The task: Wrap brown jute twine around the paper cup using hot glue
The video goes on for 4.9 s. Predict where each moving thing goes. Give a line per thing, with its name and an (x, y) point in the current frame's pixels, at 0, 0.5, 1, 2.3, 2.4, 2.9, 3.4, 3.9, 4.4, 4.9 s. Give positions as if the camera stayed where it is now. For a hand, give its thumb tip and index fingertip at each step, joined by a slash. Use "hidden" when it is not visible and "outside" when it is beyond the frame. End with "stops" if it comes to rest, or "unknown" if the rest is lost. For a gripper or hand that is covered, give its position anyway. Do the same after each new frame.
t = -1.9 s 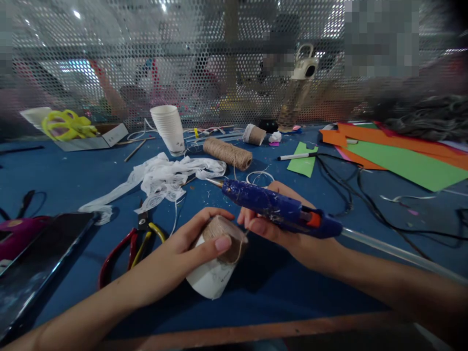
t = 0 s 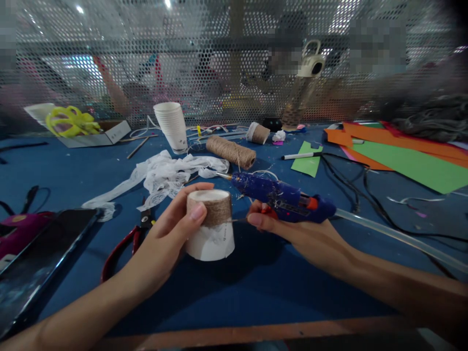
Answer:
twine-wrapped paper cup: (210, 226) (213, 229) (216, 232) (221, 235) (222, 235) (221, 232) (201, 218) (193, 213) (194, 214) (197, 215)
blue hot glue gun: (282, 198) (284, 198) (282, 200) (279, 203) (278, 202) (278, 207) (311, 218) (295, 223) (295, 220) (299, 225)
strand of jute twine: (244, 219) (245, 217) (245, 219) (245, 217) (246, 216) (244, 221) (229, 197) stops
left hand: (206, 200)/(211, 188) (203, 206)/(211, 190) (206, 212)/(216, 192) (206, 208)/(221, 196) (210, 207)/(223, 199) (210, 201)/(224, 197) (197, 188)/(209, 188) (176, 185)/(193, 178) (178, 185)/(196, 180) (184, 189)/(197, 178)
right hand: (245, 217)/(254, 214) (246, 213)/(254, 213) (249, 215)/(258, 208) (246, 219)/(257, 210) (245, 216)/(256, 211) (244, 221)/(256, 213) (263, 219)/(290, 227) (263, 228)/(282, 233) (263, 225)/(277, 230) (267, 232)/(285, 237)

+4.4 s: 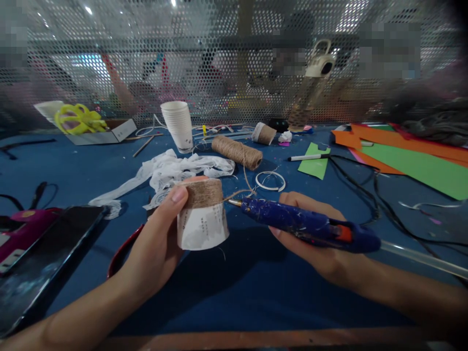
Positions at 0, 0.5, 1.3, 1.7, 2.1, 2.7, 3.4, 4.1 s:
twine-wrapped paper cup: (203, 214) (206, 215) (205, 214) (201, 214) (199, 216) (199, 212) (219, 225) (220, 222)
blue hot glue gun: (307, 223) (312, 229) (311, 230) (307, 226) (304, 226) (301, 223) (303, 202) (299, 201)
strand of jute twine: (240, 192) (240, 192) (240, 192) (240, 192) (240, 192) (240, 192) (251, 201) (253, 220)
left hand: (188, 184)/(205, 180) (194, 189)/(205, 178) (199, 190)/(206, 179) (193, 188)/(201, 174) (191, 191)/(203, 176) (188, 184)/(202, 181) (217, 196)/(228, 197) (217, 197)/(222, 195)
right hand: (273, 227)/(287, 233) (277, 234)/(296, 241) (280, 233)/(295, 240) (278, 231)/(290, 239) (279, 231)/(292, 239) (277, 231)/(290, 236) (262, 209)/(256, 202) (255, 218)/(276, 222)

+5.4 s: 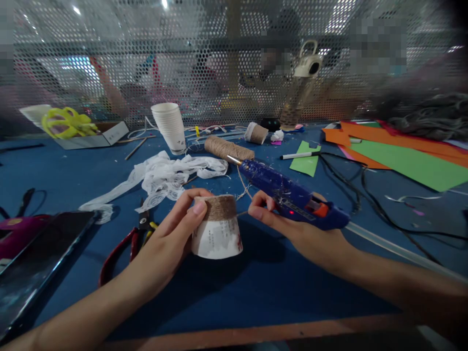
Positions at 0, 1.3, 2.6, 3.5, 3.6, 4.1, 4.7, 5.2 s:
twine-wrapped paper cup: (217, 227) (220, 230) (210, 249) (211, 260) (208, 254) (218, 287) (215, 261) (195, 212)
blue hot glue gun: (291, 195) (285, 200) (279, 186) (321, 214) (312, 211) (294, 197) (289, 185) (311, 162)
spool of brown jute twine: (229, 151) (229, 151) (229, 151) (209, 163) (210, 164) (208, 167) stops
strand of jute twine: (245, 213) (244, 215) (246, 210) (277, 273) (273, 263) (266, 242) (266, 219) (235, 195)
left hand: (209, 201)/(211, 203) (209, 204)/(213, 206) (216, 207)/(232, 215) (215, 218)/(231, 212) (213, 215)/(230, 211) (235, 242)/(248, 235) (212, 211)/(235, 193) (187, 191)/(214, 201)
right hand: (247, 206)/(264, 211) (246, 210)/(260, 213) (254, 198)/(258, 195) (255, 242)/(279, 241) (252, 238)/(275, 234) (250, 221)/(266, 219) (257, 196)/(264, 196) (277, 172)/(283, 184)

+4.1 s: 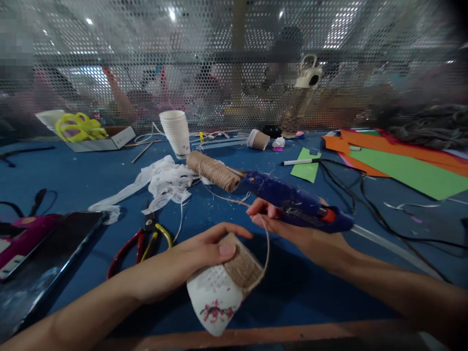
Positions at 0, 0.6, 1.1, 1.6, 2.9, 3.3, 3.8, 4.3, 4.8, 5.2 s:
twine-wrapped paper cup: (223, 285) (220, 261) (201, 214) (201, 211) (203, 214) (199, 214) stops
blue hot glue gun: (294, 202) (290, 190) (310, 170) (292, 217) (294, 226) (293, 225) (296, 228) stops
strand of jute twine: (268, 244) (268, 223) (239, 198) stops
left hand: (240, 242)/(251, 237) (218, 214)/(239, 197) (193, 194)/(219, 204) (190, 190)/(208, 186) (194, 198)/(196, 182) (192, 194)/(194, 180) (194, 194)/(196, 177) (190, 190)/(196, 178) (187, 191)/(198, 178) (191, 190)/(202, 181)
right hand: (253, 223)/(268, 222) (259, 200)/(266, 201) (279, 178)/(285, 189) (256, 229)/(273, 235) (266, 235)/(284, 240) (268, 233)/(286, 240) (269, 235)/(286, 241) stops

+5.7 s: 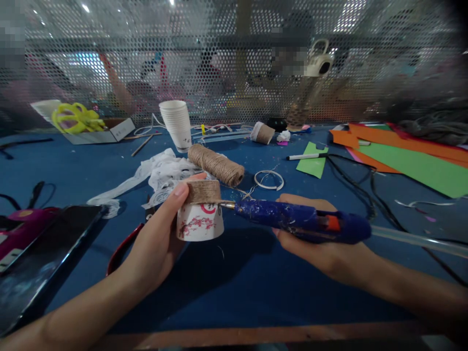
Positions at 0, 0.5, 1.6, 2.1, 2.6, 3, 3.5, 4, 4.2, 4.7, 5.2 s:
twine-wrapped paper cup: (200, 211) (214, 219) (219, 222) (222, 225) (224, 228) (226, 229) (227, 231) (225, 233) (221, 230) (227, 244) (214, 221)
blue hot glue gun: (301, 219) (313, 197) (296, 201) (295, 201) (292, 202) (290, 203) (290, 203) (291, 208) (293, 207) (300, 199) (327, 209)
strand of jute twine: (244, 193) (244, 193) (249, 218) (250, 219) (251, 220) (251, 220) (252, 221) (250, 223) (249, 225) (254, 217) (239, 201)
left hand: (191, 180)/(204, 173) (210, 191)/(213, 185) (216, 201)/(217, 189) (217, 201)/(221, 190) (221, 204)/(224, 192) (221, 205)/(227, 193) (223, 205)/(231, 194) (232, 212)/(231, 198) (225, 203)/(226, 193) (231, 208)/(246, 223) (212, 195)/(231, 206)
right hand: (274, 231)/(290, 240) (266, 210)/(264, 209) (255, 217)/(261, 214) (254, 218)/(261, 211) (254, 221)/(259, 211) (254, 221)/(260, 210) (255, 222)/(260, 210) (253, 226)/(260, 213) (252, 226)/(259, 210) (259, 209)/(266, 203) (274, 219)/(289, 226)

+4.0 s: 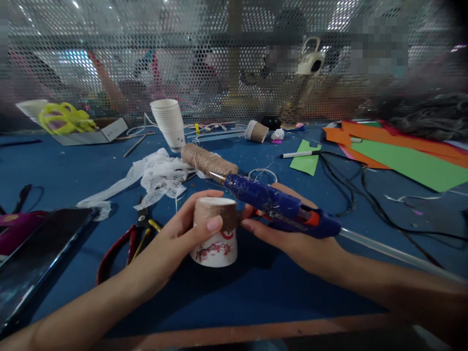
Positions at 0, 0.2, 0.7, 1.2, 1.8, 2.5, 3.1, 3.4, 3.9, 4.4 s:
twine-wrapped paper cup: (215, 233) (212, 230) (217, 244) (205, 221) (196, 212) stops
blue hot glue gun: (280, 206) (282, 205) (289, 197) (314, 207) (292, 216) (292, 219) (294, 223) stops
strand of jute twine: (240, 222) (239, 224) (244, 216) (230, 200) stops
left hand: (222, 212)/(222, 197) (214, 203)/(217, 193) (221, 208)/(236, 222) (202, 195)/(222, 206) (188, 188)/(199, 181) (188, 190)/(195, 176) (186, 189)/(193, 174) (186, 186)/(193, 174) (185, 186)/(196, 178) (187, 184)/(200, 180)
right hand: (243, 226)/(250, 212) (243, 225)/(249, 209) (250, 208)/(256, 202) (263, 218)/(279, 224) (264, 222)/(272, 231) (266, 225)/(276, 233) (268, 230)/(280, 239) (267, 229)/(284, 236) stops

